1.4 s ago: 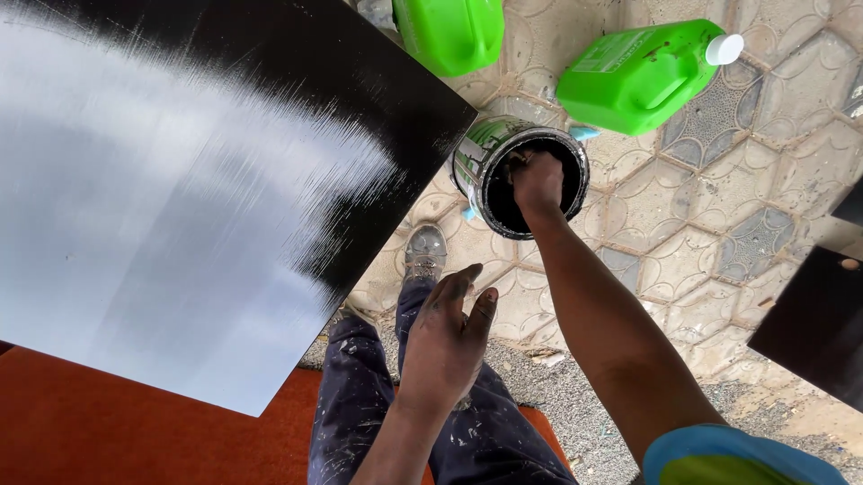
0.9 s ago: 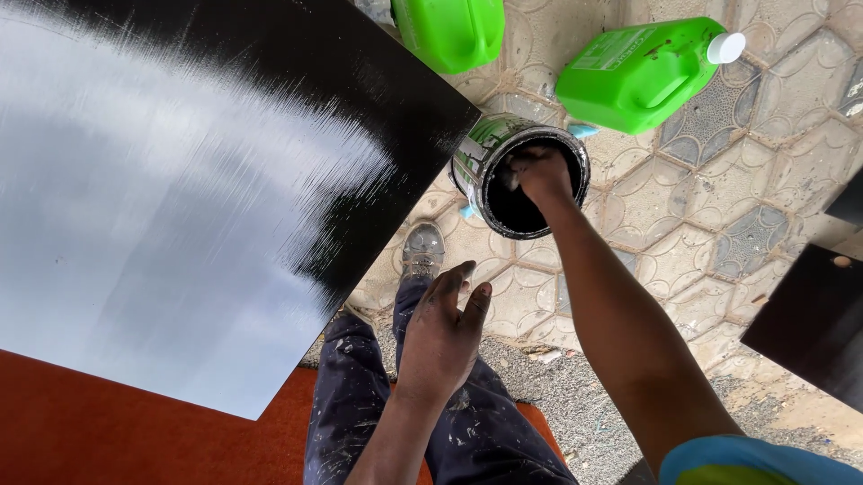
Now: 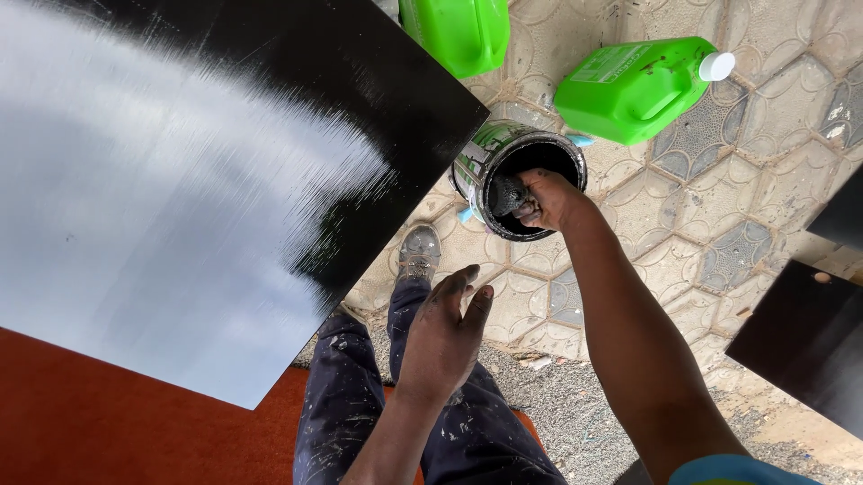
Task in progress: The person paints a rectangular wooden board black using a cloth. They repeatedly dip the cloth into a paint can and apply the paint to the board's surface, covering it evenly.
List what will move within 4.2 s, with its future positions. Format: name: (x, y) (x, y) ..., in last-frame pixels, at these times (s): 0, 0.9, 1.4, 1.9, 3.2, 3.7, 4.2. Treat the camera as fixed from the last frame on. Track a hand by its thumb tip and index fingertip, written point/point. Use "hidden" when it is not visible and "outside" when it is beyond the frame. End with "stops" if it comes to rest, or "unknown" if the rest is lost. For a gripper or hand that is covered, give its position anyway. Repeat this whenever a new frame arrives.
paint-soaked cloth: (511, 197) (226, 205) (159, 229) (270, 122) (105, 306) outside (169, 145)
left hand: (483, 282)/(476, 266) outside/(29, 369) outside outside outside outside outside
right hand: (513, 184)/(523, 189) (228, 192)/(224, 166) (160, 220)/(170, 198) (260, 126)/(280, 100) (122, 309)/(123, 297) outside (180, 150)/(177, 139)

